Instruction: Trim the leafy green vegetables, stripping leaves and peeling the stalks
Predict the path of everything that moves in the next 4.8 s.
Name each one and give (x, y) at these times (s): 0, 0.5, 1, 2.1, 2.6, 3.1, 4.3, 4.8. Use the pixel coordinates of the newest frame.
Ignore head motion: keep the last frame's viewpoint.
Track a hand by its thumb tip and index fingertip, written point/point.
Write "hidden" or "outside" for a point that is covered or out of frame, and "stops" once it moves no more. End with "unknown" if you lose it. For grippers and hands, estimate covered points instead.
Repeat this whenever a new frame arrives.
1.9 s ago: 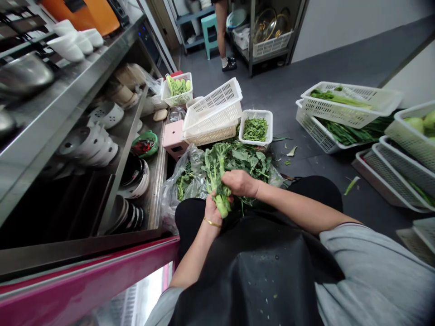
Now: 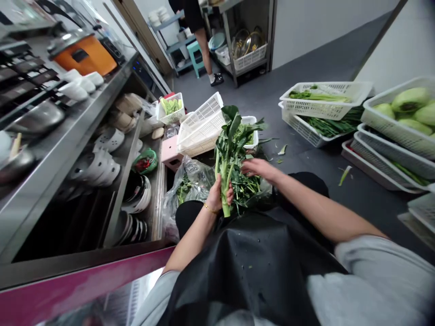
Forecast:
Chinese broccoli stalk: (226, 172) (206, 180) (213, 183) (199, 178) (199, 187) (209, 181) (205, 191) (206, 192)
bunch of torn green leaves: hidden hidden hidden (242, 158) (222, 156) (209, 146) hidden hidden
left hand: (218, 173)/(230, 185) (205, 184)/(212, 192) (206, 182)/(219, 190) (202, 183)/(208, 186) (197, 183)/(207, 187) (210, 178)/(214, 183) (201, 182)/(207, 191) (202, 183)/(209, 194)
right hand: (248, 160)/(248, 165) (206, 170)/(211, 174) (212, 173)/(214, 175) (220, 181)/(220, 185) (211, 185)/(214, 187) (207, 172)/(211, 174) (213, 179)/(219, 177) (205, 169)/(211, 174)

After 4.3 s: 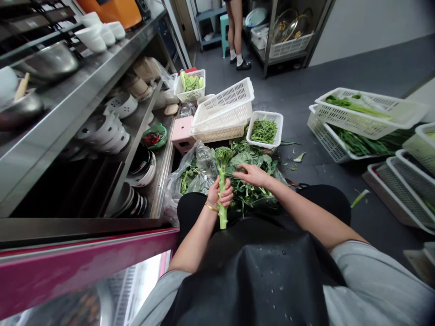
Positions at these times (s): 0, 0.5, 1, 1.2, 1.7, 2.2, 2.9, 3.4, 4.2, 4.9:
Chinese broccoli stalk: (222, 186) (224, 187) (227, 176) (226, 185) (227, 185) (226, 186) (233, 181) (221, 186) (222, 184) (216, 167)
left hand: (219, 174)/(225, 186) (220, 177)/(226, 189) (231, 179)/(229, 186) (223, 173)/(229, 183) (225, 173)/(232, 183) (222, 175)/(230, 184) (241, 184)/(234, 187) (218, 174)/(226, 183) (220, 168)/(226, 175) (216, 153)/(221, 159)
right hand: (233, 175)/(238, 174) (231, 162)/(234, 169) (231, 166)/(237, 174) (232, 200)/(235, 197) (232, 192)/(238, 187) (233, 183)/(239, 184) (232, 164)/(238, 167) (236, 164)/(236, 168) (233, 159)/(238, 163) (233, 167)/(230, 168)

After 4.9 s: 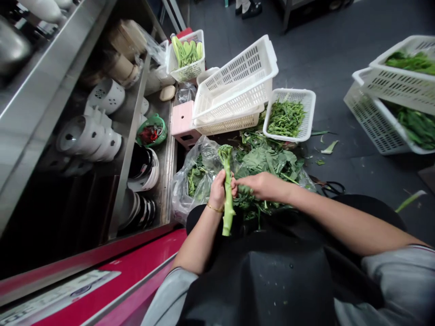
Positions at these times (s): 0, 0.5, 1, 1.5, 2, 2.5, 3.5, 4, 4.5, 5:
Chinese broccoli stalk: (228, 188) (232, 184) (229, 175) (428, 220) hidden hidden hidden hidden hidden hidden
Chinese broccoli stalk: hidden hidden hidden hidden hidden hidden hidden hidden (192, 172) (183, 161)
large-leafed Chinese broccoli stalk: hidden hidden hidden hidden hidden hidden (206, 183) (181, 164) (199, 170) (147, 162)
clear plastic bag of greens: (196, 177) (196, 177) (196, 177) (196, 177) (196, 177) (198, 176) (200, 173) (199, 162) (204, 168) (208, 173)
left hand: (226, 169)/(233, 175) (232, 166)/(236, 172) (231, 161)/(227, 166) (261, 185)/(259, 180) (204, 177)/(203, 181) unknown
right hand: (250, 186)/(246, 186) (228, 164)/(234, 166) (246, 169)/(249, 165) (427, 226)/(406, 219) unknown

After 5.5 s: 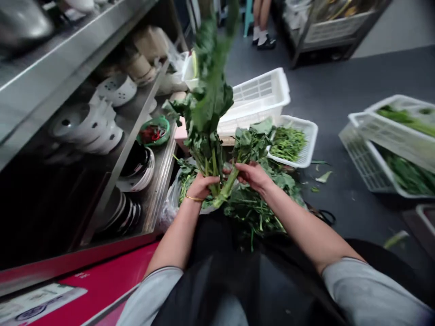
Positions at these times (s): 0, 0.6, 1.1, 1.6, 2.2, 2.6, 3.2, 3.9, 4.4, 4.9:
Chinese broccoli stalk: (235, 172) (271, 217) (226, 214) (228, 211) (234, 221) (248, 229) (231, 217) (264, 254) (263, 253) (217, 239)
large-leafed Chinese broccoli stalk: (207, 145) (237, 197) (205, 199) (206, 199) (209, 204) (215, 219) (194, 211) (219, 220) (222, 238) (194, 216)
bunch of torn green leaves: hidden hidden (344, 228) (373, 230) hidden hidden hidden hidden hidden hidden
left hand: (217, 180)/(218, 174) (267, 251)/(260, 217) (232, 223)/(230, 217) (233, 229)/(231, 219) (235, 238)/(232, 228) (230, 254)/(243, 246) (227, 239)/(227, 216) (254, 280)/(254, 248) (241, 277)/(249, 256) (213, 251)/(227, 234)
right hand: (238, 164)/(234, 167) (277, 202)/(277, 205) (265, 249)/(270, 248) (262, 245)/(264, 248) (244, 245)/(249, 245) (264, 237)/(250, 221) (243, 270)/(248, 266) (282, 245)/(280, 239) (294, 245)/(273, 232) unknown

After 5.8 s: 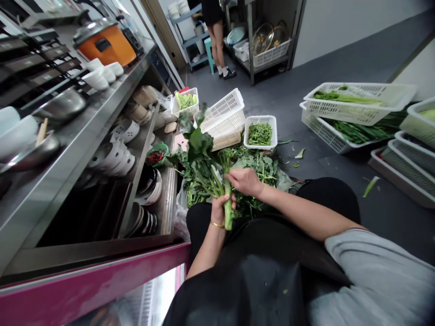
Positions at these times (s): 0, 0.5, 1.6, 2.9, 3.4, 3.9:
Chinese broccoli stalk: (227, 190) (222, 189) (207, 194) (225, 181) (234, 182) hidden
large-leafed Chinese broccoli stalk: (207, 172) (206, 175) (189, 180) (204, 169) (210, 166) (244, 180)
left hand: (228, 195)/(230, 195) (218, 191)/(224, 193) (201, 196)/(209, 184) (223, 183)/(227, 179) (235, 181)/(233, 174) (247, 189)/(244, 188)
right hand: (225, 176)/(231, 182) (225, 190)/(229, 191) (230, 176)/(232, 178) (222, 163)/(230, 168) (236, 166)/(238, 172) unknown

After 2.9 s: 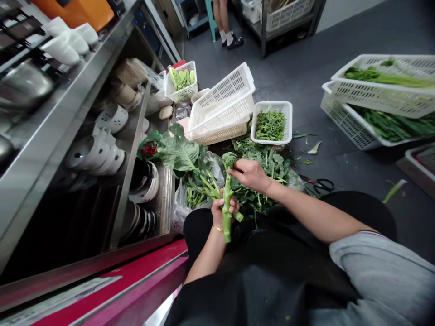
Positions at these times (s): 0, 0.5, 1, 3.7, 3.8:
Chinese broccoli stalk: (228, 197) (240, 197) hidden hidden hidden
large-leafed Chinese broccoli stalk: (203, 178) (209, 176) (254, 201) (216, 197) (213, 194)
bunch of torn green leaves: hidden hidden hidden (302, 179) (284, 151)
left hand: (225, 198)/(230, 191) (240, 198)/(238, 185) (258, 214)/(253, 210) (208, 187)/(220, 194) (207, 188)/(219, 196)
right hand: (225, 175)/(235, 180) (243, 176)/(245, 181) unknown

